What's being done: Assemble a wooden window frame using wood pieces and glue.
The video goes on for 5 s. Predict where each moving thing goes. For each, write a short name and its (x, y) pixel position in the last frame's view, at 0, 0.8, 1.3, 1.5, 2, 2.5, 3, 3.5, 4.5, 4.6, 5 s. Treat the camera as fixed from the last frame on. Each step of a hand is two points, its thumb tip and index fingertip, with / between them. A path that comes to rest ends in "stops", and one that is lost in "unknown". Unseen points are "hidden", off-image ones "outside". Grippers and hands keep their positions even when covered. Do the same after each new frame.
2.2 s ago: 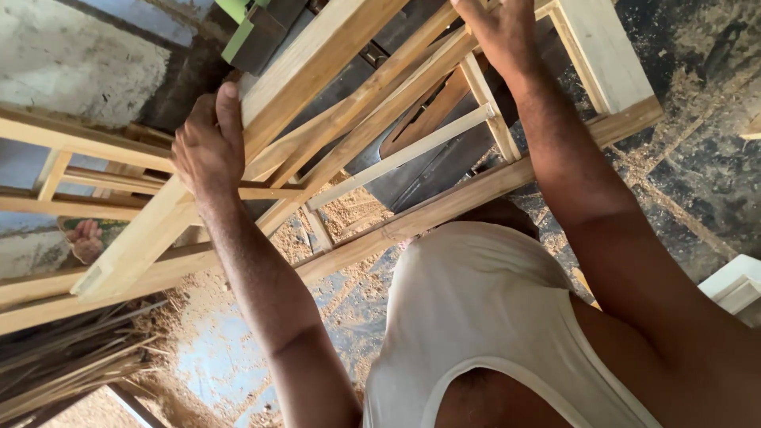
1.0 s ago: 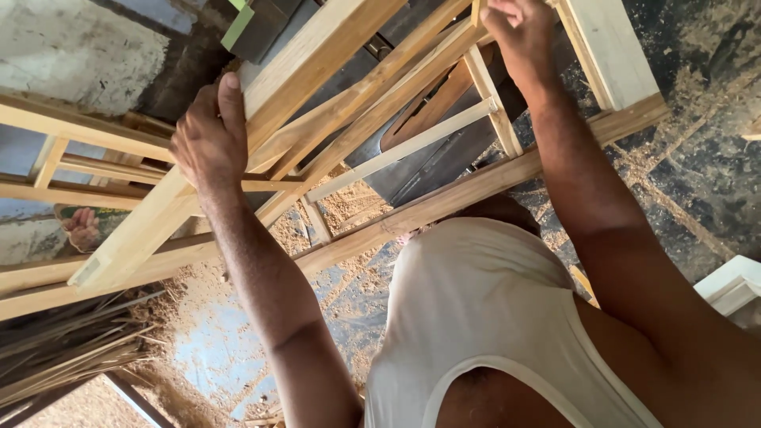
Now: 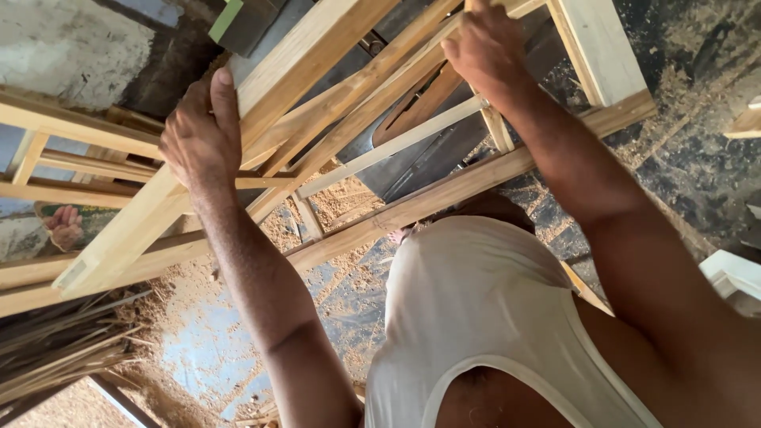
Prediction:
wooden window frame with a tan centre bar: (351, 95) (351, 91) (352, 90) (351, 92) (351, 95) (350, 99) (351, 99) (362, 83) (346, 98) (344, 100) (339, 104)
left hand: (217, 75)/(214, 97) (212, 72)/(217, 109) (211, 72)/(215, 110) (214, 76)/(217, 109) (219, 84)/(219, 108) (218, 86)/(220, 113) (217, 86)/(218, 108) (210, 79)/(215, 120) unknown
right hand: (445, 38)/(472, 31) (437, 50)/(451, 50) (463, 42)/(469, 47) (478, 47)/(479, 28) (487, 46)/(480, 22) (455, 56)/(466, 23) (481, 39)/(470, 45) (468, 50)/(461, 39) (465, 101)/(465, 97) (457, 86)/(457, 84) (447, 15)/(443, 23)

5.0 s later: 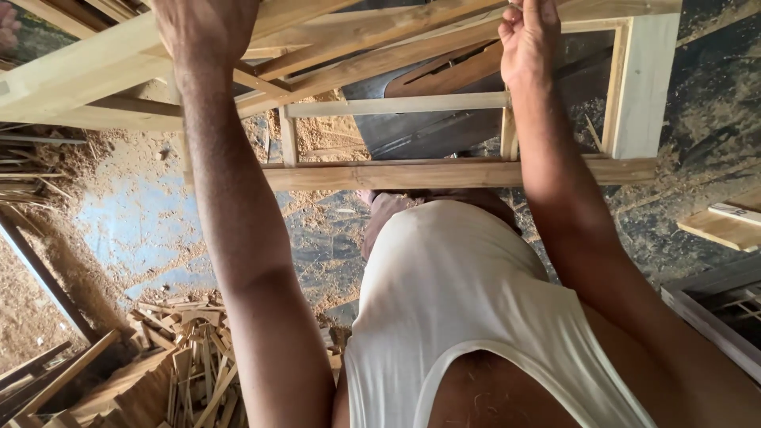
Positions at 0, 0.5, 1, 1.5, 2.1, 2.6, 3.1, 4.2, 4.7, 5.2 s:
wooden window frame with a tan centre bar: (380, 30) (393, 50) (441, 90) (431, 131) (239, 166) (28, 164) outside outside outside outside
right hand: outside (515, 2)/(503, 33) (527, 34)/(514, 42) (505, 71)/(491, 96) (227, 122)/(246, 141) outside outside unknown

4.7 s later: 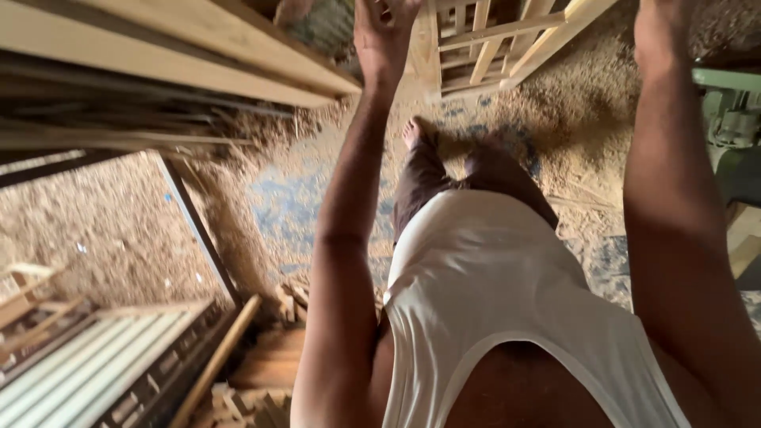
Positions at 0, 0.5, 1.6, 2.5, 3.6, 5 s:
wooden window frame with a tan centre bar: (493, 24) outside (493, 2) (493, 2) (493, 2) hidden
left hand: (418, 2)/outside outside (440, 188)/(437, 181) outside outside outside
right hand: outside outside (510, 315)/(513, 305) outside outside outside

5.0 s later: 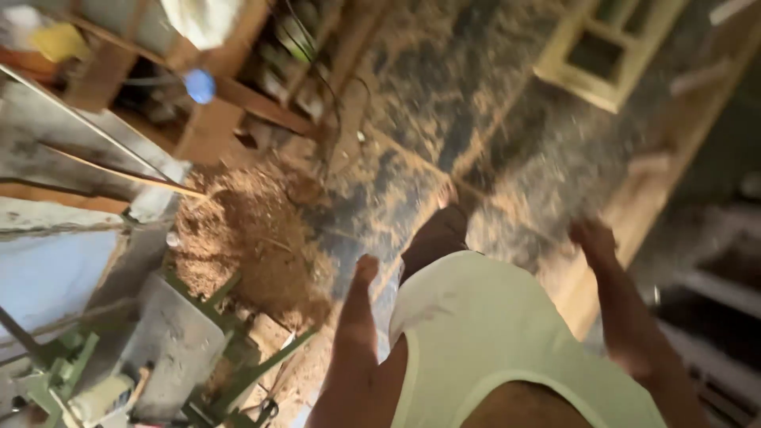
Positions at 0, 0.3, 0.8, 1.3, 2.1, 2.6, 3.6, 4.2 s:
wooden window frame with a pale centre bar: (624, 12) (624, 12) (624, 12) (624, 12) (592, 35) outside outside (634, 127)
left hand: (381, 255)/(377, 258) (400, 96)/(390, 97) outside outside outside outside outside outside/(747, 55)
right hand: (573, 222)/(572, 231) (564, 202)/(566, 210) outside outside outside outside outside (416, 70)/(431, 60)

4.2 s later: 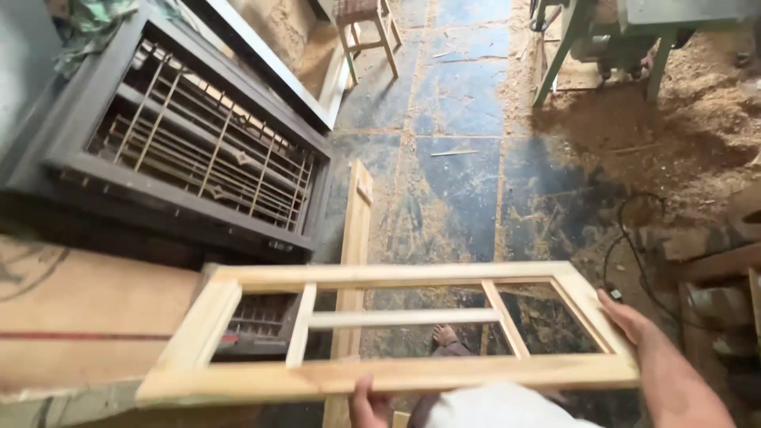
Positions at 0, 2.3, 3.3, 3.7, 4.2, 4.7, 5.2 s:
wooden window frame with a pale centre bar: (402, 317) outside outside outside outside outside outside
left hand: (368, 376)/(372, 361) outside outside outside outside outside outside
right hand: (598, 292)/(589, 314) outside/(508, 15) outside outside outside outside outside

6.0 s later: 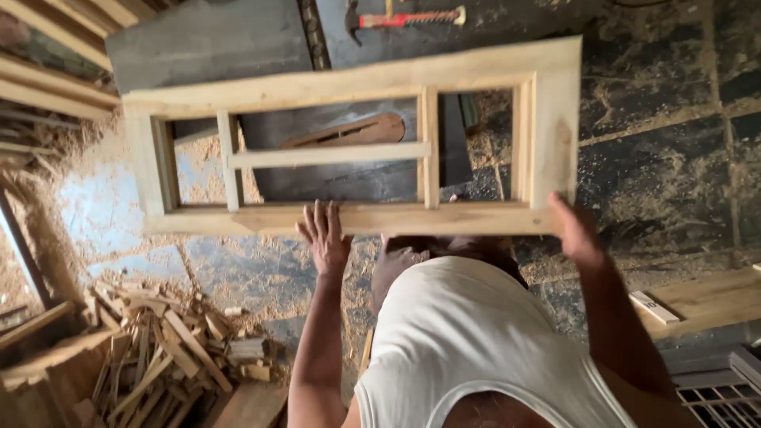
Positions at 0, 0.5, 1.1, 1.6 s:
wooden window frame with a pale centre bar: (337, 162) (342, 132) (340, 161) (340, 160)
wooden window frame with a pale centre bar: (337, 155) (336, 129) (326, 161) (326, 159)
left hand: (353, 233)/(331, 201) (354, 210)/(342, 175) (330, 239)/(328, 207) (331, 237)/(327, 205)
right hand: (554, 200)/(552, 199) (564, 138)/(566, 143) (545, 206)/(540, 211) (545, 201)/(539, 201)

